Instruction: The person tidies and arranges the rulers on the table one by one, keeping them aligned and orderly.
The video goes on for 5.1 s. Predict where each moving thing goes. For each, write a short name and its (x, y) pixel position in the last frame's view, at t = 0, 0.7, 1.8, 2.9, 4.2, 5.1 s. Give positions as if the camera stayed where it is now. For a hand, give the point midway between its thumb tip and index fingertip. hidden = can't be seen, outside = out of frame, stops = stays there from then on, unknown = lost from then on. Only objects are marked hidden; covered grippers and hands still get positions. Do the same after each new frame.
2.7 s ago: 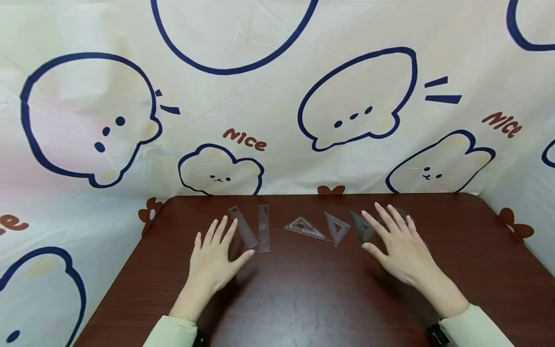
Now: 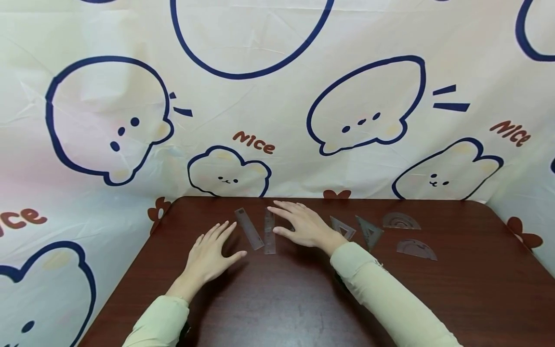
left hand: (235, 237) (238, 236) (245, 237) (250, 239) (249, 239) (245, 238)
right hand: (265, 219) (249, 218) (235, 210) (236, 211) (237, 210) (238, 202)

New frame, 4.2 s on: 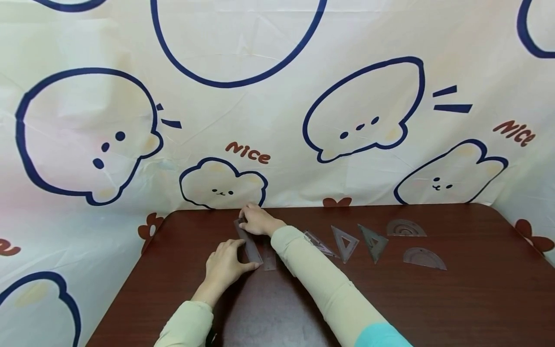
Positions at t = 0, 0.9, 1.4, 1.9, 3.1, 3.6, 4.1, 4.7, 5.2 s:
clear straight ruler with dark logo: (249, 243) (246, 238) (248, 237) (247, 240) (235, 264) (222, 280) (210, 293) (197, 306) (189, 314)
left hand: (247, 253) (242, 252) (244, 251) (241, 258) (225, 287) (212, 307) (196, 321) (182, 334) (168, 344)
right hand: (233, 222) (234, 214) (237, 210) (239, 212) (231, 230) (222, 245) (215, 258) (204, 270) (199, 277)

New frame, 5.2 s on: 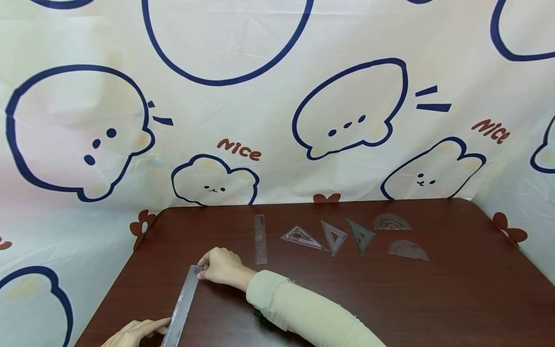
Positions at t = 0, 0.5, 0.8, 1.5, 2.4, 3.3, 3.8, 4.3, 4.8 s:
clear straight ruler with dark logo: (182, 307) (182, 307) (182, 307) (185, 306) (186, 295) stops
left hand: (161, 338) (166, 335) (167, 334) (174, 330) (206, 305) (237, 275) (247, 268) (253, 261) (254, 256)
right hand: (192, 272) (190, 272) (190, 272) (193, 269) (216, 245) (242, 223) (252, 221) (256, 217) (255, 210)

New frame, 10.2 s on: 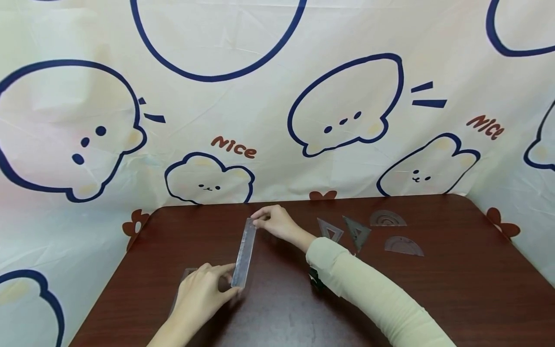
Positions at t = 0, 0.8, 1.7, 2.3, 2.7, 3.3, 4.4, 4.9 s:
clear straight ruler: (244, 254) (235, 274) (219, 300) (208, 308) (204, 310) (201, 309) stops
left hand: (235, 279) (226, 302) (207, 336) (193, 345) outside (185, 346) stops
right hand: (246, 221) (239, 238) (226, 260) (217, 269) (212, 274) (208, 273) (204, 274) (203, 274)

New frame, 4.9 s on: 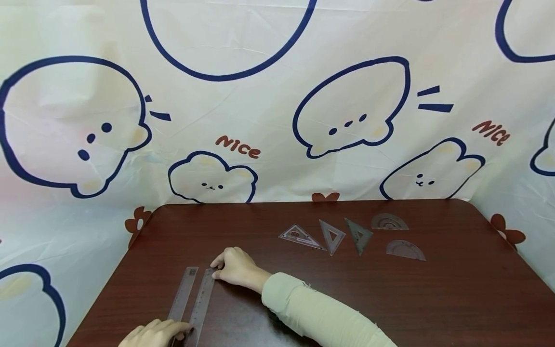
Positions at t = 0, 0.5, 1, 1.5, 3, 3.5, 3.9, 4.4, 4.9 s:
clear straight ruler: (201, 306) (209, 275) stops
right hand: (205, 273) (205, 270) (209, 267) (217, 262) (279, 253) (295, 249) (303, 247) (307, 246) (311, 241)

